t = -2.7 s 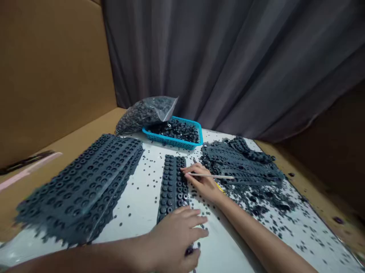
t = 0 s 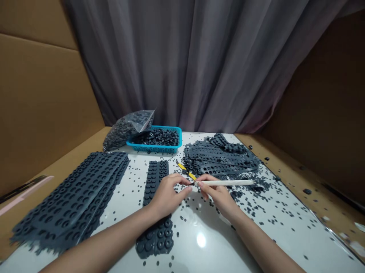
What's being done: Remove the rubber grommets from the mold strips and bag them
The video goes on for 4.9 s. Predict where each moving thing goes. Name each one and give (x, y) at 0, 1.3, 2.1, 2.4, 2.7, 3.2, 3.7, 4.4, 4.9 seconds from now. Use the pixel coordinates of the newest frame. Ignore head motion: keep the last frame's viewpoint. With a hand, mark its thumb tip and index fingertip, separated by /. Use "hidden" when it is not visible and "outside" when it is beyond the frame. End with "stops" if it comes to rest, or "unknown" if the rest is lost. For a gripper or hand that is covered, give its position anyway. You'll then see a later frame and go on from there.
thin white stick tool: (224, 183) (191, 256) (190, 245) (190, 260) outside (210, 195) (180, 200) (183, 212) (181, 201)
left hand: (191, 186)/(191, 186) outside/(157, 267) outside/(156, 266) outside/(156, 267) outside/(156, 266) outside (155, 265)/(172, 235) (155, 261)/(174, 229) (156, 261)/(174, 229)
right hand: (198, 181)/(196, 184) (156, 258)/(151, 256) (156, 246)/(150, 243) (154, 250)/(151, 245) (157, 244)/(151, 240) (186, 186)/(186, 185) (155, 204)/(155, 205) (156, 201)/(153, 201) (158, 202)/(154, 201)

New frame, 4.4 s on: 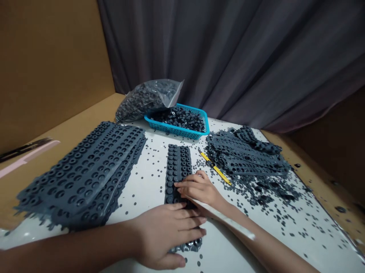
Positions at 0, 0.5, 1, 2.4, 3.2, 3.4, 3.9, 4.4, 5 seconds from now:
thin white stick tool: (219, 215) (221, 204) (219, 210) (216, 191) (211, 186) (210, 189) (209, 177) (205, 177) (207, 170)
right hand: (182, 194)/(179, 193) (188, 197)/(183, 195) (185, 201)/(181, 198) (186, 181)/(183, 181) (184, 179)/(181, 179) (182, 177)/(179, 176) (182, 172)/(180, 172) (182, 166)/(178, 165) (181, 167)/(179, 167)

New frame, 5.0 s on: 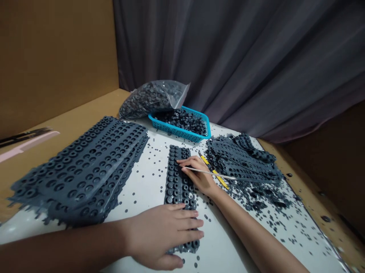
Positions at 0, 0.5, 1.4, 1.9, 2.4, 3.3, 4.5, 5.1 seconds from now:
thin white stick tool: (209, 173) (208, 174) (212, 177) (211, 181) (208, 167) (204, 166) (205, 157) (204, 151)
right hand: (183, 168)/(181, 168) (183, 166)/(180, 164) (184, 173)/(182, 173) (183, 172)/(180, 171) (183, 163)/(181, 163) (182, 158)/(179, 156) (183, 153)/(181, 153) (185, 147)/(182, 146)

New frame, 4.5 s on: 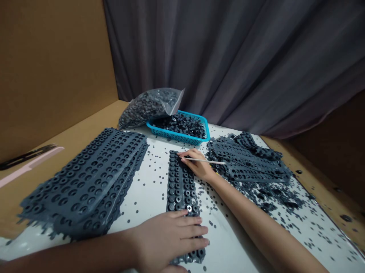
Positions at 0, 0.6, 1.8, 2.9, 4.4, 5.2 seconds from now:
thin white stick tool: (204, 161) (204, 155) (199, 157) (200, 160) (202, 171) (207, 159)
left hand: outside/(212, 244) outside/(212, 244) (188, 265)/(211, 244) outside/(212, 245) outside/(212, 245) (170, 160)/(171, 158)

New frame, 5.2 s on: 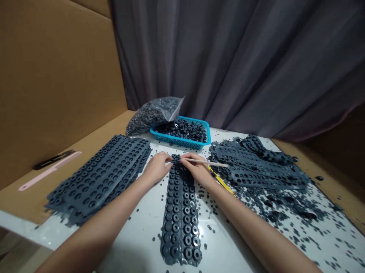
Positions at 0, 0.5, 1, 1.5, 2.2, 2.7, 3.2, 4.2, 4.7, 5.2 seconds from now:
thin white stick tool: (205, 162) (204, 162) (202, 163) (203, 164) (203, 165) (202, 166) (204, 168) (201, 183) (213, 171) (203, 193)
left hand: (171, 163)/(173, 161) (174, 163)/(174, 163) (173, 163)/(173, 164) (173, 163)/(173, 164) (172, 162)/(173, 165) (173, 162)/(173, 165) (173, 163)/(174, 164) (171, 177)/(169, 171) (168, 179)/(168, 172) (171, 188)/(167, 177)
right hand: (182, 159)/(181, 159) (181, 162)/(180, 162) (180, 162)/(178, 162) (179, 163)/(179, 163) (179, 164)/(177, 163) (179, 163)/(177, 164) (181, 161)/(179, 161) (178, 175)/(174, 175) (184, 166)/(183, 166) (178, 188)/(175, 188)

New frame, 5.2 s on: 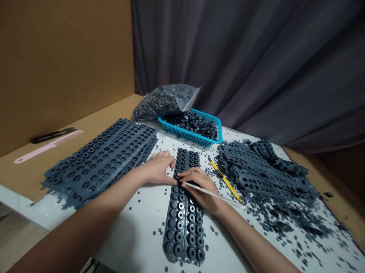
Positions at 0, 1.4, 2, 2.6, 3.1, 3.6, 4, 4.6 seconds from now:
thin white stick tool: (212, 194) (213, 191) (215, 200) (219, 194) (215, 215) (217, 198) (219, 205) (237, 201)
left hand: (175, 182)/(172, 170) (175, 184)/(172, 170) (175, 183)/(171, 170) (174, 185)/(171, 176) (174, 188)/(170, 173) (172, 188)/(169, 171) (173, 193)/(171, 174) (174, 190)/(174, 182)
right hand: (184, 184)/(181, 184) (185, 184)/(182, 183) (190, 175)/(184, 174) (186, 188)/(183, 188) (184, 188)/(178, 187) (186, 194)/(183, 194) (185, 198)/(180, 196) (199, 180)/(195, 178)

